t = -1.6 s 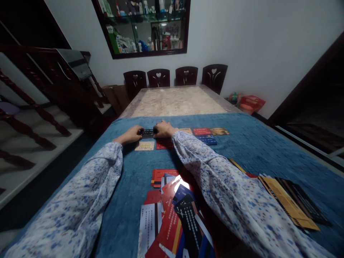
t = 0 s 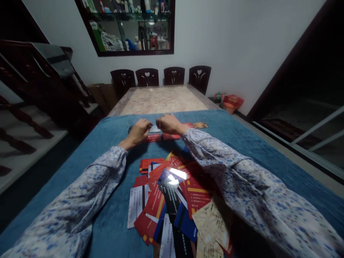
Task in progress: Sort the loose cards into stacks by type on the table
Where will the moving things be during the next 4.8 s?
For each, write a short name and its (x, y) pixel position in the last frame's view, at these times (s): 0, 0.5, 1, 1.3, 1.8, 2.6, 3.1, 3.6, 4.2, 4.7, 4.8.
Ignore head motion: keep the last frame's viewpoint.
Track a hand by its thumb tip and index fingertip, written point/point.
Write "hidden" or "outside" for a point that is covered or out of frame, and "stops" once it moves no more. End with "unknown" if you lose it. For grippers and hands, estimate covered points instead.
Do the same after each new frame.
stack of gold cards: (242, 170) (242, 170) (242, 170) (242, 170) (242, 170) (243, 168) (241, 165) (242, 164) (241, 163) (242, 159) (242, 158)
left hand: (149, 127)/(153, 128) (166, 133)/(168, 136) (187, 140)/(188, 144) (201, 146)/(201, 150) (220, 152)/(223, 156) (226, 161)/(236, 166) (228, 164)/(233, 163) (228, 163)/(230, 162) (229, 162)/(229, 162) (229, 154)/(226, 158) (227, 152)/(226, 157)
right hand: (160, 126)/(157, 128) (180, 135)/(177, 135) (203, 144)/(199, 143) (218, 147)/(213, 147) (240, 151)/(236, 151) (242, 163)/(236, 161) (239, 161)/(233, 158) (240, 173)/(234, 164) (244, 168)/(236, 165) (250, 160)/(239, 161) (250, 159)/(239, 160)

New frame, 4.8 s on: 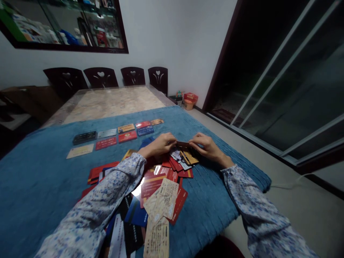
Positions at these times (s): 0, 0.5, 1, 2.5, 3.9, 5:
stack of gold cards: (183, 145) (183, 142) (182, 141) (181, 139) (144, 137) (127, 129)
left hand: (176, 143)/(176, 147) (176, 142)/(180, 141) (173, 142)/(178, 138) (171, 145)/(176, 136) (135, 143)/(138, 137) (119, 135)/(121, 131)
right hand: (190, 144)/(185, 147) (190, 142)/(184, 140) (189, 143)/(184, 137) (186, 145)/(184, 134) (151, 140)/(150, 135) (134, 131)/(133, 128)

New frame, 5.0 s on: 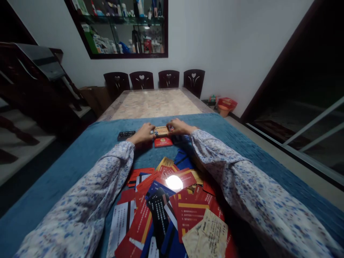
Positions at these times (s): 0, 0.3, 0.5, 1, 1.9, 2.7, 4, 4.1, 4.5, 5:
left hand: (154, 136)/(155, 131) (154, 136)/(155, 132) (155, 137)/(156, 133) (156, 137)/(156, 134) (154, 136)/(157, 133) (161, 131)/(163, 133) (215, 156)/(215, 159) (217, 159)/(218, 162) (233, 171)/(235, 173) (238, 177)/(238, 175)
right hand: (169, 135)/(167, 130) (167, 136)/(167, 131) (167, 136)/(167, 132) (169, 136)/(166, 132) (169, 136)/(167, 133) (179, 130)/(177, 129) (235, 153)/(231, 155) (238, 156)/(234, 158) (247, 167)/(241, 166) (253, 175)/(233, 164)

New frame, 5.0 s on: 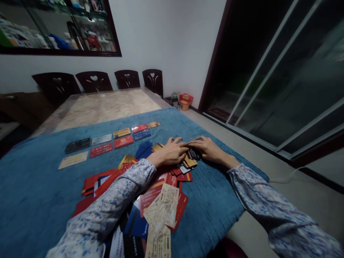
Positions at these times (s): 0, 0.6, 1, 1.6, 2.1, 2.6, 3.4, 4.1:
stack of black cards: (192, 153) (191, 152) (189, 151) (189, 150) (188, 151) (188, 152) (186, 145) (187, 142)
left hand: (186, 155)/(188, 154) (184, 154)/(185, 155) (179, 152)/(184, 150) (182, 153)/(184, 154) (181, 156)/(183, 157) (182, 155)/(184, 158) (178, 143)/(183, 145) (177, 143)/(184, 139)
right hand: (198, 150)/(186, 147) (194, 149)/(186, 148) (186, 159)/(181, 148) (192, 160)/(188, 151) (194, 160)/(188, 156) (196, 158)/(189, 156) (194, 144)/(189, 144) (193, 145)/(189, 138)

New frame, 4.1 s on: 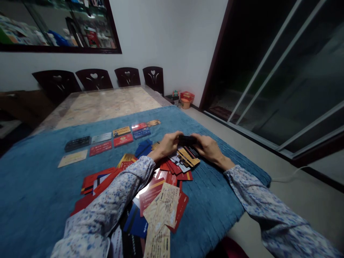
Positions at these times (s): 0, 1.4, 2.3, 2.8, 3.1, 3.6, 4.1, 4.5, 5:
stack of black cards: (187, 140) (186, 139) (186, 140) (176, 141) (163, 142) (141, 144) (118, 146) (99, 144) (84, 143)
left hand: (177, 141)/(184, 137) (175, 145)/(181, 132) (176, 145)/(180, 137) (166, 147)/(169, 140) (155, 149)/(158, 142) (132, 152)/(136, 143) (108, 155)/(111, 146) (89, 154)/(94, 145) (74, 153)/(78, 145)
right hand: (194, 144)/(190, 137) (191, 145)/(188, 134) (192, 146)/(188, 137) (182, 146)/(180, 138) (171, 147)/(169, 139) (151, 149)/(147, 140) (128, 149)/(127, 143) (110, 149)/(110, 141) (95, 147)/(95, 140)

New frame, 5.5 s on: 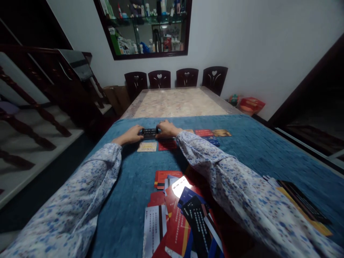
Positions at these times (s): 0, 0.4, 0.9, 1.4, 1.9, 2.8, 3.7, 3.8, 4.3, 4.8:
left hand: (142, 137)/(145, 131) (143, 138)/(146, 133) (143, 138)/(146, 132) (143, 138)/(146, 135) (143, 138)/(145, 131) (146, 136)/(147, 132) (196, 145)/(197, 148) (201, 145)/(202, 148) (226, 155)/(228, 158) (255, 167)/(257, 169)
right hand: (156, 138)/(157, 131) (156, 138)/(158, 133) (157, 138)/(156, 133) (157, 138)/(155, 132) (158, 138)/(156, 133) (166, 135)/(164, 131) (205, 145)/(202, 145) (211, 147)/(208, 147) (245, 159)/(237, 157) (277, 170)/(268, 169)

